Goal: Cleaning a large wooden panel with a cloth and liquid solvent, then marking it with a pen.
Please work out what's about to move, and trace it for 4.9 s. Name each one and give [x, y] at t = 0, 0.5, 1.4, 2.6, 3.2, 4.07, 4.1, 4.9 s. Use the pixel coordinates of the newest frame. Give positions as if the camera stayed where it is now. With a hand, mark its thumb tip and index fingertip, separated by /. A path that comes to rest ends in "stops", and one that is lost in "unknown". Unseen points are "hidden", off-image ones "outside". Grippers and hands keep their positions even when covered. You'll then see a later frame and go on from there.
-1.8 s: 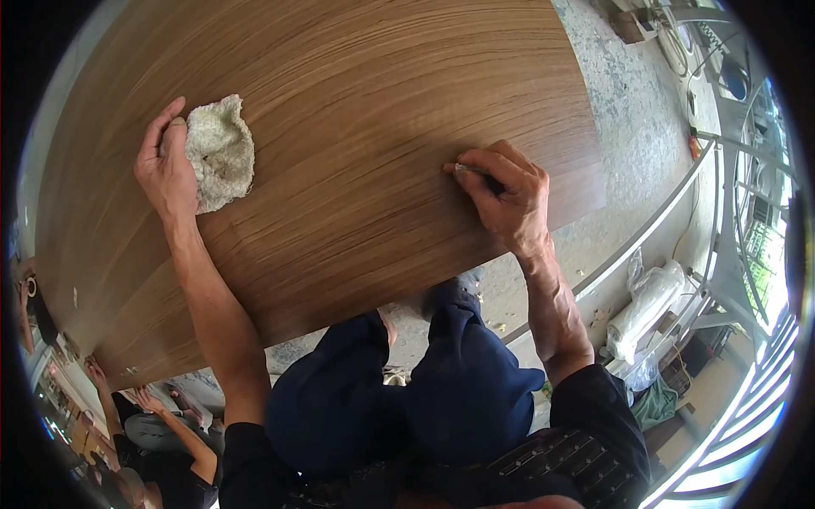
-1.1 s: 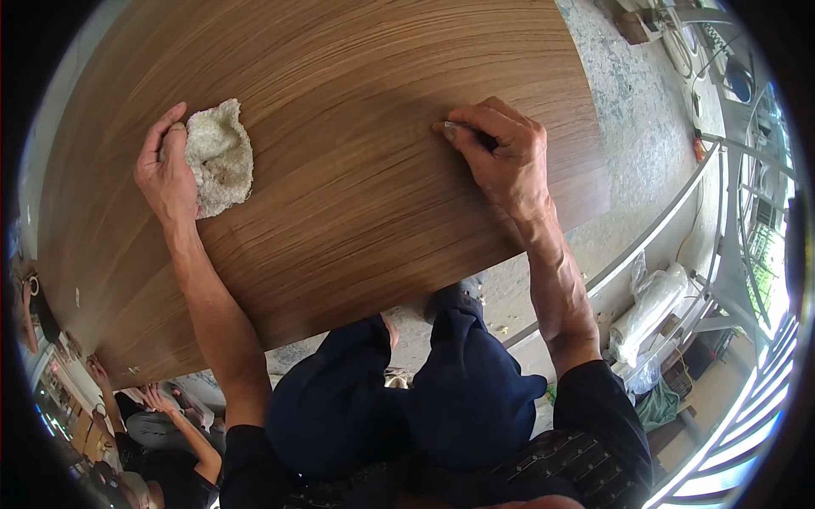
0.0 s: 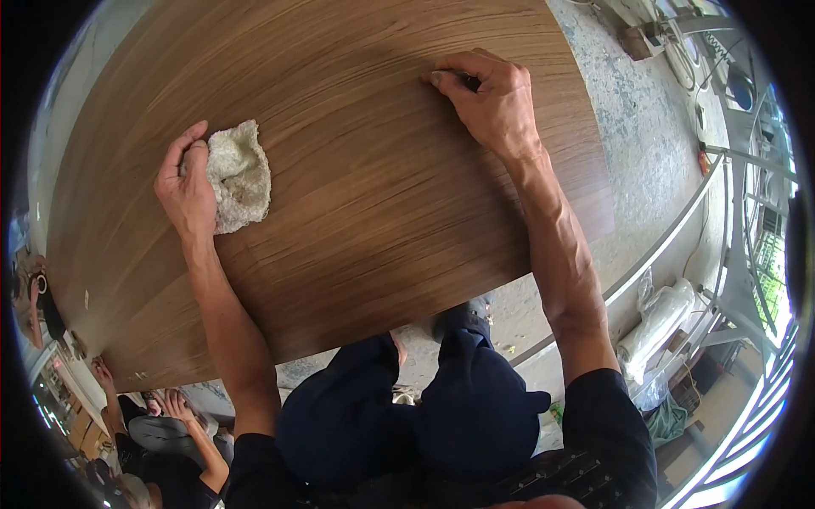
off-white cleaning cloth: [236, 177] [237, 176] [248, 168] [244, 172] [245, 171] [257, 154] stops
small marking pen stub: [434, 76] [436, 78] [427, 261] [456, 147] [456, 248] [404, 249] [402, 249] [349, 115]
left hand: [195, 143]/[201, 126] [197, 142]/[202, 125] [208, 132]/[212, 118] [208, 137]/[213, 123] [209, 132]/[213, 118] [226, 114]/[228, 102] [226, 114]/[228, 103] [227, 122]/[231, 112]
right hand: [445, 75]/[444, 64] [440, 76]/[443, 63] [444, 258]/[436, 244] [467, 151]/[464, 137] [471, 248]/[464, 238] [407, 248]/[403, 240] [405, 249]/[401, 241] [352, 116]/[356, 105]

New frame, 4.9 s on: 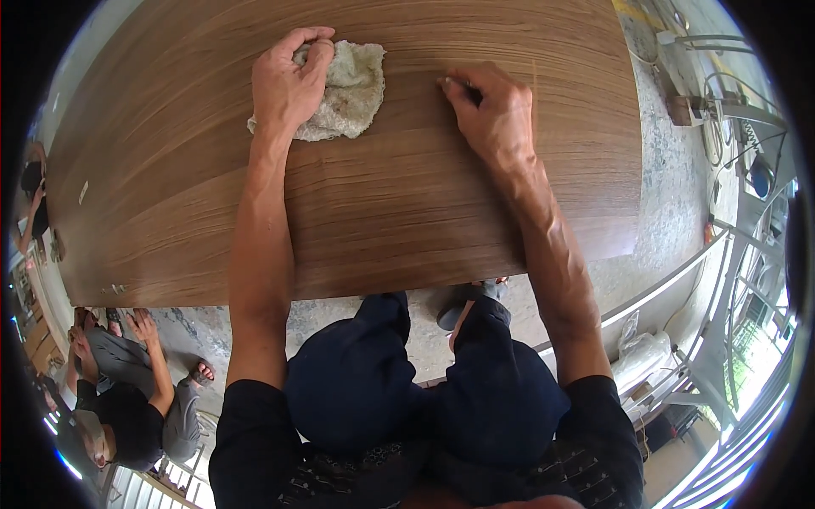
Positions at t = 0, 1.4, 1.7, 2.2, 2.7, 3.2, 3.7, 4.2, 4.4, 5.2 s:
off-white cleaning cloth: [337, 90] [382, 145] [491, 98] [498, 78] [489, 64] [476, 65] [477, 81] [458, 93] [371, 136] [417, 130]
small marking pen stub: [444, 80] [626, 192] [617, 192] [609, 186] [606, 184] [608, 186] [605, 186] [610, 189] [616, 199] [615, 192]
left hand: [322, 43]/[326, 36] [451, 173]/[446, 110] [556, 132]/[572, 107] [528, 107]/[538, 71] [527, 98]/[534, 60] [528, 100]/[534, 54] [529, 120]/[535, 78] [516, 140]/[524, 90] [425, 166]/[444, 113] [478, 173]/[500, 119]
right hand: [448, 82]/[454, 74] [630, 196]/[629, 189] [624, 197]/[621, 191] [614, 191]/[611, 187] [615, 189]/[611, 185] [616, 191]/[611, 186] [617, 193]/[611, 189] [619, 196]/[613, 190] [623, 202]/[617, 197] [622, 196]/[616, 190]

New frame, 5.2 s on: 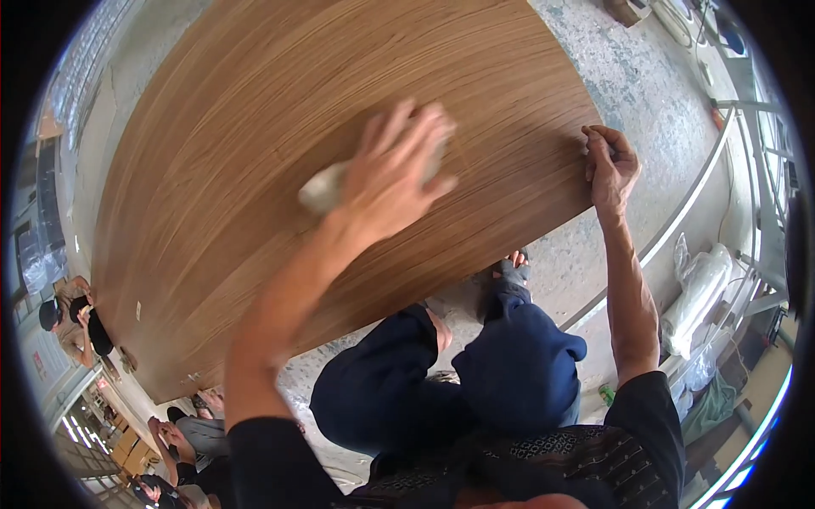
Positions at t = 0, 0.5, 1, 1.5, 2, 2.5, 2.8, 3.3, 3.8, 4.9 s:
off-white cleaning cloth: [369, 172] [367, 184] [341, 216] [345, 240] [337, 257] [341, 265] [370, 239] [410, 234] [450, 169] [187, 256]
left hand: [440, 182]/[434, 125] [432, 203]/[425, 144] [408, 226]/[400, 172] [415, 253]/[402, 195] [402, 267]/[394, 214] [405, 270]/[399, 220] [431, 262]/[429, 208] [478, 258]/[468, 201] [522, 183]/[512, 133] [177, 214]/[171, 216]
right hand: [595, 132]/[589, 128] [597, 133]/[590, 131] [598, 131]/[591, 128] [597, 130]/[590, 128] [596, 131]/[590, 130] [596, 130]/[589, 127] [594, 133]/[587, 131] [599, 132]/[592, 128] [609, 129]/[604, 124] [614, 123]/[607, 120]

